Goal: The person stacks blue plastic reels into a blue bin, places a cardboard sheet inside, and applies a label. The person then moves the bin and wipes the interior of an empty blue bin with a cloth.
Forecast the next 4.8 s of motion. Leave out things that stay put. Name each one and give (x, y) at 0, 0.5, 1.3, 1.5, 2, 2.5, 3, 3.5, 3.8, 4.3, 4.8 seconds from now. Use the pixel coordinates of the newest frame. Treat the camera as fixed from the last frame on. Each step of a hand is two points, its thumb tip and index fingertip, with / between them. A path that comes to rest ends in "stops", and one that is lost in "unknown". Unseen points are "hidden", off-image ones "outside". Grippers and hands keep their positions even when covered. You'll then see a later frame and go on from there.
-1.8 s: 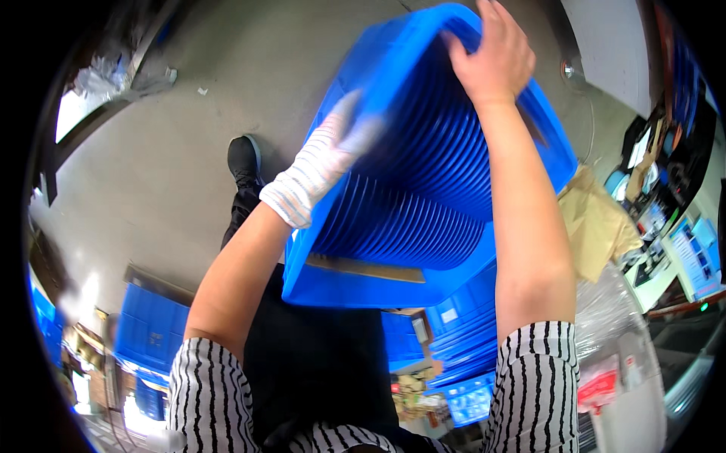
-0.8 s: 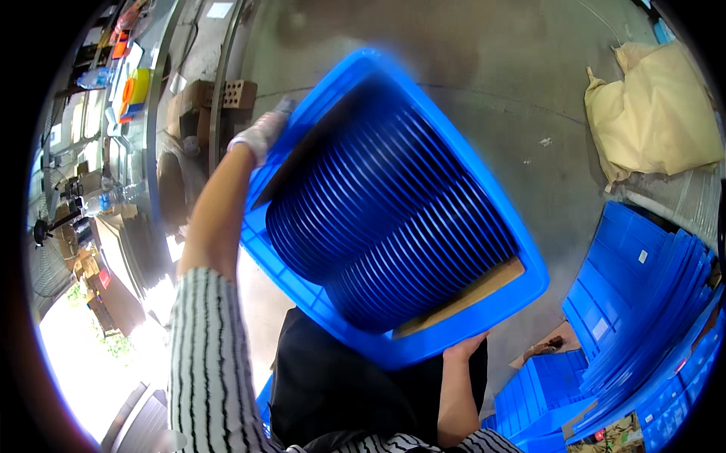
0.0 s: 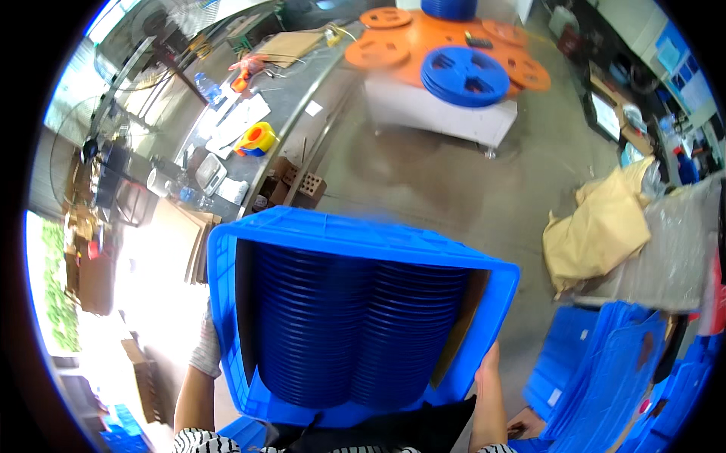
blue bin filled with reels: (361, 319) (348, 323) outside outside outside outside outside outside outside outside outside
left hand: (207, 305)/(232, 296) (220, 315)/(237, 316) outside outside outside outside outside outside outside (197, 440)/(203, 437) outside
right hand: (492, 330)/(478, 324) (516, 331)/(502, 321) (292, 316)/(288, 316) (226, 362)/(228, 366) (179, 423)/(189, 429) outside outside outside outside outside outside

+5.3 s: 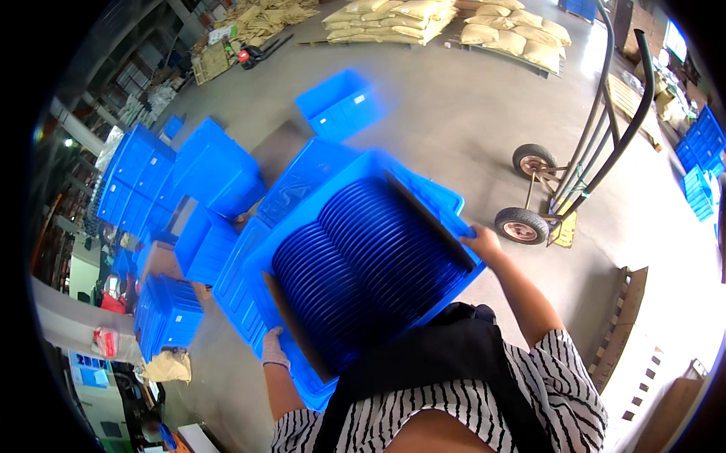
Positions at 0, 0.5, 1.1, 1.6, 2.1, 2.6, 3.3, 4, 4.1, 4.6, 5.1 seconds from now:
blue bin filled with reels: (361, 270) (369, 213) (370, 207) (366, 212) (358, 213) (370, 205) (346, 213) stops
left hand: (278, 328)/(281, 325) (308, 267)/(304, 262) (309, 273)/(306, 269) (297, 291)/(284, 296) (296, 280)/(283, 285) (512, 407)/(517, 401) outside/(418, 450) outside outside (229, 450)/(231, 450) (221, 407)/(223, 407)
right hand: (461, 241)/(468, 233) (462, 150)/(471, 143) (446, 150)/(452, 146) (450, 155)/(456, 153) (445, 147)/(449, 143) (465, 130)/(466, 126) (402, 335)/(402, 328) outside outside/(253, 451) (292, 357)/(295, 358) (216, 328)/(221, 327)

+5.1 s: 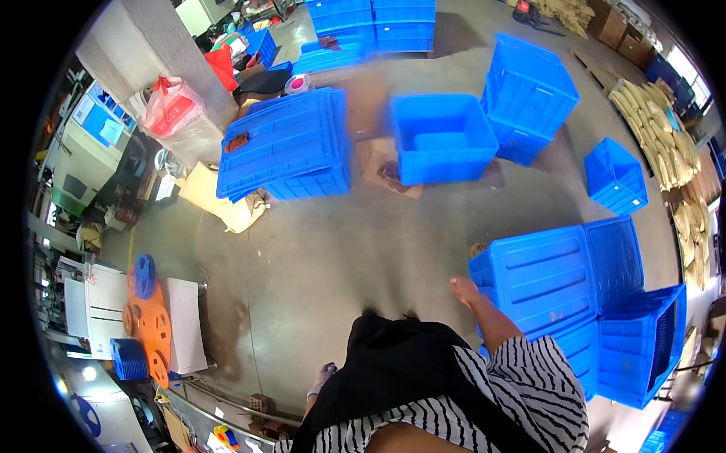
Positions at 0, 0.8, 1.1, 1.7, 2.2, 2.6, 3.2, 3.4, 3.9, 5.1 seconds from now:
blue bin lid: (278, 143) (278, 143) (278, 143) (266, 139) (256, 110) (281, 55) (298, 99) (358, 173) (447, 153) (641, 174)
left hand: (333, 366)/(333, 366) (269, 238)/(270, 242) (269, 221)/(268, 225) (248, 153)/(240, 147) (233, 146)/(233, 145) (227, 132)/(228, 131) (292, 102)/(318, 101) (320, 150)/(335, 151) (380, 132)/(397, 133) (596, 137)/(600, 148)
right hand: (448, 286)/(452, 287) (363, 175)/(369, 172) (343, 162)/(350, 158) (340, 154)/(350, 162) (329, 121)/(335, 132) (402, 95)/(405, 103) (380, 209)/(376, 198) (382, 262)/(380, 252) (421, 271)/(426, 261) (604, 250)/(599, 267)

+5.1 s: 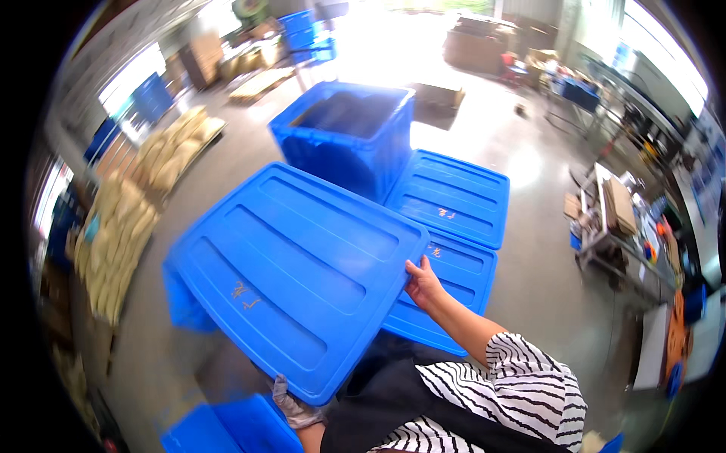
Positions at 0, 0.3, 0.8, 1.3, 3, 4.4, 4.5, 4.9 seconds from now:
blue bin lid: (301, 277) (269, 185) (286, 131) (327, 134) (331, 94) (309, 136) (309, 136) hidden
left hand: (282, 376)/(275, 355) (240, 269)/(239, 252) (300, 193)/(296, 181) (244, 159)/(249, 164) (289, 123)/(289, 123) (313, 207)/(318, 211) (347, 232)/(355, 232) (356, 326)/(364, 327)
right hand: (406, 261)/(413, 251) (386, 200)/(396, 194) (332, 194)/(338, 198) (379, 181)/(389, 183) (403, 146)/(413, 139) (318, 388)/(327, 391) (309, 393)/(318, 396) (316, 418)/(316, 418)

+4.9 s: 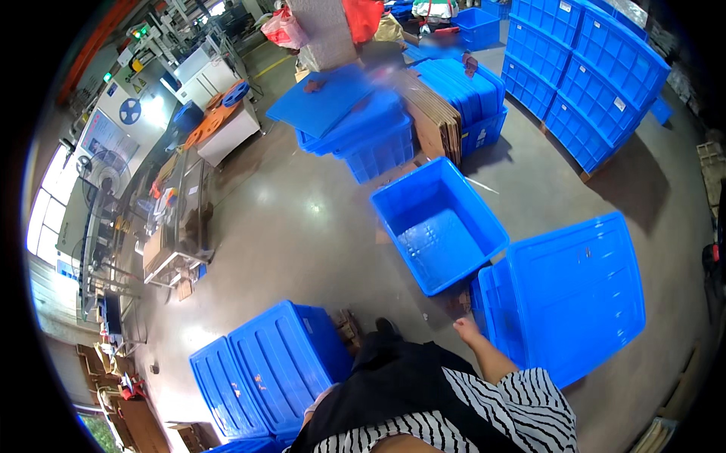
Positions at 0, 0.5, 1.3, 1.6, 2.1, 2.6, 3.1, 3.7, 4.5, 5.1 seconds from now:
dark brown wiping cloth: (360, 106) (360, 106) (360, 106) (360, 106) (377, 104) (392, 187) (440, 224) (473, 254) (477, 244) (451, 280)
left hand: (338, 391)/(337, 385) (295, 287)/(296, 280) (295, 205)/(298, 210) (319, 142)/(312, 135) (334, 139)/(333, 126) (351, 137)/(356, 123) (415, 177)/(423, 164) (428, 168)/(431, 160) (423, 163)/(423, 155) (424, 165)/(424, 156)
right hand: (451, 326)/(454, 324) (425, 278)/(428, 277) (384, 164)/(387, 165) (361, 126)/(365, 122) (398, 109)/(393, 111) (418, 191)/(413, 193) (446, 234)/(445, 234) (463, 255)/(470, 262) (467, 250)/(473, 244) (447, 274)/(455, 282)

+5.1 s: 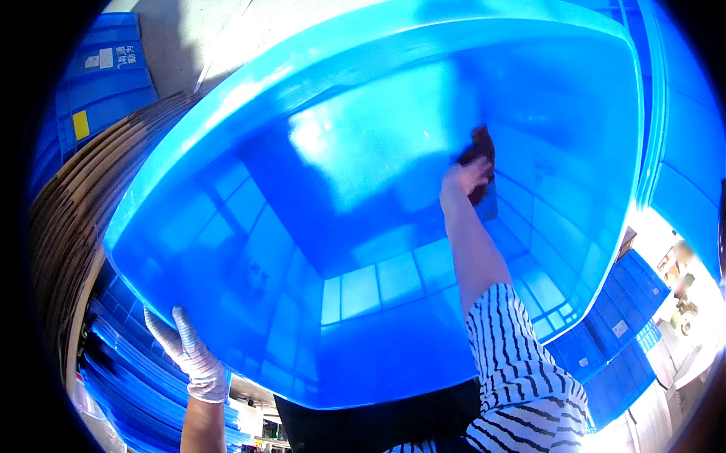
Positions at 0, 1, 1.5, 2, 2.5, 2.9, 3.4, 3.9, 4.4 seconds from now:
dark brown wiping cloth: (479, 162) (312, 141) (330, 244) (277, 160) (345, 256) (437, 216) (423, 182) (324, 212) (314, 182)
left hand: (174, 311)/(151, 295) (180, 310)/(156, 293) (190, 304)/(158, 287) (186, 303)/(155, 288) (183, 291)/(156, 271) (179, 301)/(156, 283) (172, 308)/(151, 291) (175, 301)/(152, 282) (173, 302)/(153, 284)
right hand: (457, 162)/(477, 148) (293, 155)/(287, 129) (329, 253)/(316, 249) (266, 174)/(254, 163) (351, 265)/(338, 266) (438, 233)/(423, 227) (418, 199)/(413, 180) (349, 217)/(333, 204) (326, 195)/(317, 176)

